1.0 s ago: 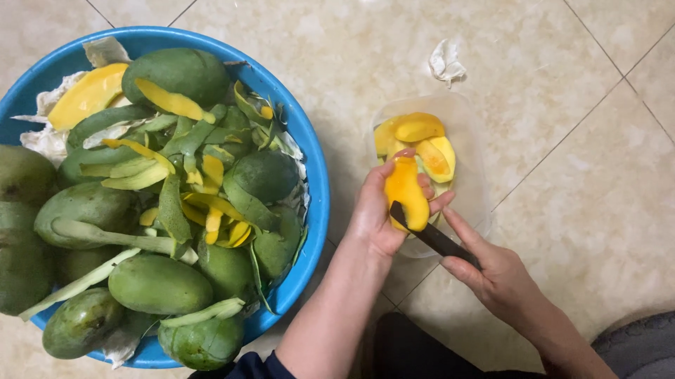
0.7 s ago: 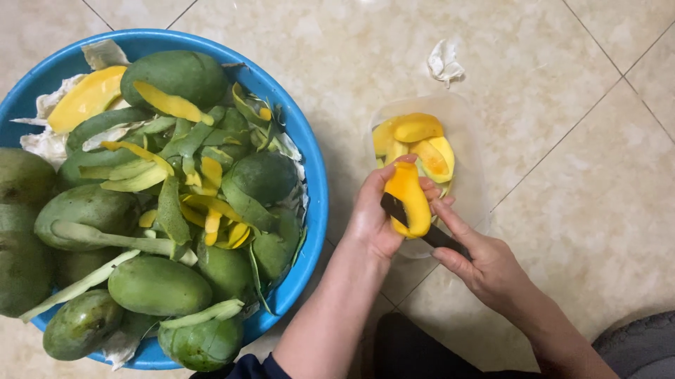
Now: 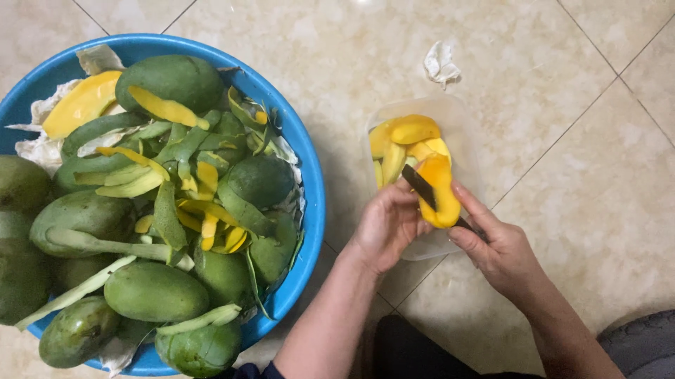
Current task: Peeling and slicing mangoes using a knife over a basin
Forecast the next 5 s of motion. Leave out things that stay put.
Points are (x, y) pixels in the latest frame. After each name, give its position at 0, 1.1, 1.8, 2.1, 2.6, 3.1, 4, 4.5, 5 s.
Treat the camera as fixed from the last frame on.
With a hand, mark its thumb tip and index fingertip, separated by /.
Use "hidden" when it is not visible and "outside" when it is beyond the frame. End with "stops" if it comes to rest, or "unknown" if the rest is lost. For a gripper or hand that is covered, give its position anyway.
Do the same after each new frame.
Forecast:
dark-bladed knife: (445, 211) (450, 206) (454, 204) (448, 193) (455, 172) (485, 215) (419, 170) (410, 191) (382, 190)
peeled yellow mango piece: (438, 192) (443, 180) (424, 188) (427, 195) (435, 198) (418, 236) (122, 157) stops
dark green whole mango: (259, 181) (259, 181) (259, 181) (259, 181) (259, 181) (259, 181) (260, 175) (260, 171) (245, 98)
left hand: (412, 192)/(431, 171) (424, 204)/(435, 195) (406, 195)/(412, 176) (408, 201)/(411, 180) (415, 213)/(420, 195) (400, 250)/(408, 236) (295, 182)/(288, 159) (273, 198)/(231, 130) (273, 122)/(218, 78)
right hand: (449, 233)/(453, 181) (449, 233)/(466, 172) (459, 231)/(474, 175) (446, 217)/(458, 169) (457, 201)/(462, 166) (500, 243)/(504, 201) (422, 211)/(432, 152) (410, 214)/(400, 149) (378, 196)/(360, 157)

